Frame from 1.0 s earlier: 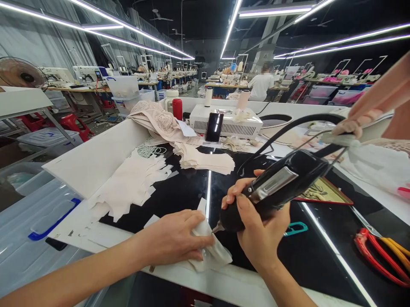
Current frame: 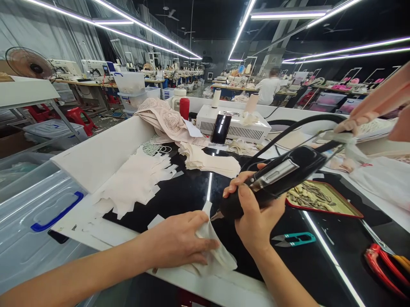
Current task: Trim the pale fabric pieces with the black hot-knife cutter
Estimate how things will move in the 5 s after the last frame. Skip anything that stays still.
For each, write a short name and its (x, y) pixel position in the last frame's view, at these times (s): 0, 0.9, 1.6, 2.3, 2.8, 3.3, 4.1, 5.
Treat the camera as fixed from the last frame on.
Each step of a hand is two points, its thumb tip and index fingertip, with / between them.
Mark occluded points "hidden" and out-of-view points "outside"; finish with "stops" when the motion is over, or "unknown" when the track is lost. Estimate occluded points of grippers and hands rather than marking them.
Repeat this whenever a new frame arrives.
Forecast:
black hot-knife cutter: (274, 179) (328, 207) (326, 211) (321, 206) (340, 186) (346, 183) stops
pale fabric piece: (209, 247) (179, 225) (176, 227) (176, 228) (189, 236) (209, 233) (199, 183) (207, 165)
left hand: (207, 265)/(218, 244) (222, 246)/(227, 244) (212, 253)/(222, 250) (210, 256)/(222, 251) (218, 246)/(217, 242) (219, 215)/(219, 219) unknown
right hand: (236, 181)/(256, 172) (265, 205)/(292, 191) (260, 209)/(288, 198) (258, 203)/(281, 201) (280, 195)/(300, 181) (229, 220)/(229, 199) (219, 185)/(208, 188) (229, 164)/(221, 160)

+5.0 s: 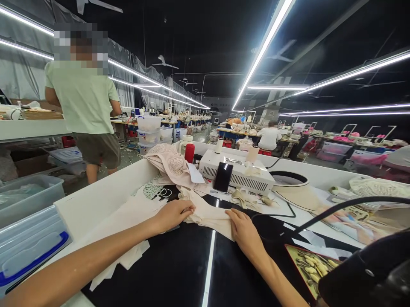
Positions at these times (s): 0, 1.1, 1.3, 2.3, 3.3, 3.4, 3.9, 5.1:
black hot-knife cutter: (372, 277) (372, 277) (372, 277) (372, 277) (372, 277) (372, 277) outside (261, 252)
pale fabric piece: hidden (135, 228) (134, 227) (159, 306) outside outside outside outside
left hand: (192, 212)/(195, 214) (148, 207)/(146, 202) (149, 204)/(146, 205) (182, 271)/(172, 274) (207, 286)/(208, 293) outside outside outside
right hand: (234, 219)/(225, 212) (205, 278)/(187, 275) (198, 284)/(185, 273) outside outside outside outside/(348, 276) (270, 249)/(277, 227)

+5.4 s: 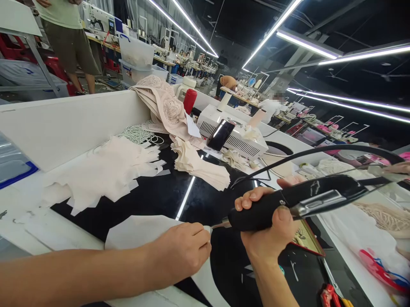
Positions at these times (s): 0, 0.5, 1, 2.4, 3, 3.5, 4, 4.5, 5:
black hot-knife cutter: (291, 205) (298, 207) (298, 206) (290, 204) (299, 207) (380, 278) (378, 278) (383, 278) (392, 280)
pale fabric piece: (160, 237) (159, 238) (157, 237) (155, 240) (152, 239) (160, 230) (160, 228) (157, 225) (158, 225)
left hand: (201, 244)/(200, 251) (200, 241)/(203, 247) (198, 242)/(203, 244) (198, 243)/(203, 243) (195, 238)/(198, 247) (196, 227)/(204, 231) (217, 279)/(220, 269) (205, 272)/(214, 256) (210, 271)/(216, 258)
right hand: (278, 203)/(277, 185) (270, 205)/(274, 187) (269, 204)/(274, 187) (262, 201)/(271, 186) (268, 203)/(275, 187) (326, 266)/(321, 233) (312, 259)/(312, 231) (310, 258)/(312, 231) (320, 259)/(315, 229)

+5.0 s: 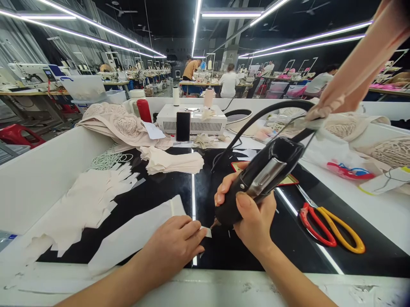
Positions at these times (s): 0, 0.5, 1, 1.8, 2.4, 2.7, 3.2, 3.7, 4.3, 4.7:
black hot-knife cutter: (259, 179) (262, 185) (261, 187) (263, 186) (262, 186) (250, 178) (233, 179) (246, 183) (239, 187) (249, 190)
pale fabric piece: (146, 230) (146, 230) (146, 229) (149, 229) (150, 229) stops
left hand: (205, 245)/(206, 232) (205, 244)/(206, 232) (191, 229)/(200, 230) (188, 228)/(196, 237) (200, 253)/(199, 239) (203, 257)/(200, 240) (205, 257)/(200, 240) (204, 255)/(199, 241) (203, 253)/(198, 238) (203, 252)/(197, 239)
right hand: (235, 189)/(238, 170) (235, 194)/(239, 175) (234, 197)/(239, 176) (239, 200)/(240, 177) (238, 201)/(241, 179) (229, 186)/(237, 167) (214, 187)/(222, 167) (225, 188)/(234, 170) (218, 197)/(226, 175) (232, 197)/(238, 174)

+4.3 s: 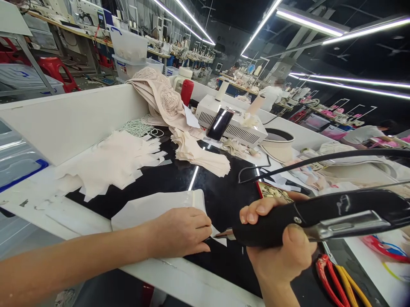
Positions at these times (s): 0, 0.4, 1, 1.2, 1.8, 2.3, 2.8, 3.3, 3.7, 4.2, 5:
black hot-knife cutter: (317, 220) (328, 228) (330, 218) (328, 205) (301, 193) (286, 187) (271, 184) (279, 185) (285, 190) (288, 200) (302, 200)
pale fabric piece: (167, 210) (166, 209) (192, 213) (190, 217) (186, 235) (180, 230) (178, 230) (178, 230) (179, 231) (178, 233) (176, 245)
left hand: (209, 252)/(207, 237) (209, 251)/(206, 236) (189, 211)/(198, 215) (178, 217)/(191, 224) (204, 234)/(216, 219) (195, 230)/(201, 214) (195, 231)/(202, 215) (194, 230)/(198, 216) (195, 231)/(199, 217) (194, 233)/(204, 217) (184, 228)/(186, 233)
right hand: (286, 219)/(290, 197) (305, 227)/(305, 202) (298, 214)/(302, 196) (297, 200)/(302, 187) (278, 191)/(284, 179) (261, 185)/(265, 180) (245, 184)/(252, 180) (255, 184)/(260, 181) (254, 187)/(264, 182) (263, 200)/(262, 189) (270, 196)/(278, 181)

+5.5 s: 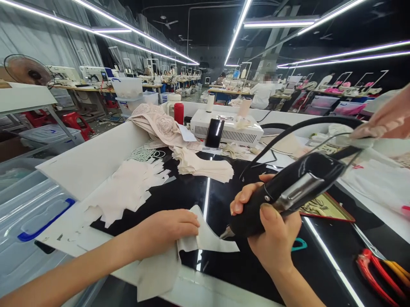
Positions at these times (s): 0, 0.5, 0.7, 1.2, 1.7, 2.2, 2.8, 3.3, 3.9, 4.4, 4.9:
black hot-knife cutter: (287, 194) (289, 203) (286, 208) (252, 174) (238, 166) (245, 170) (264, 178) (258, 176) (265, 181) (291, 186) (313, 200)
pale fabric piece: (179, 250) (184, 251) (183, 253) (185, 252) (187, 250) (187, 250) (186, 253) (186, 254) (185, 254) (183, 254) (183, 234)
left hand: (180, 226)/(200, 239) (190, 214)/(202, 219) (189, 216)/(200, 221) (191, 220)/(202, 222) (191, 222)/(203, 224) (191, 222)/(201, 225) (192, 223)/(205, 226) (193, 231)/(205, 234) (196, 232)/(207, 233) (192, 228)/(208, 232) (212, 237)/(221, 240)
right hand: (258, 199)/(262, 181) (264, 210)/(265, 188) (270, 220)/(268, 193) (233, 177)/(242, 163) (220, 172)/(228, 160) (226, 175)/(234, 162) (242, 181)/(250, 168) (234, 181)/(242, 168) (238, 184)/(246, 172) (261, 190)/(267, 175) (276, 205)/(282, 188)

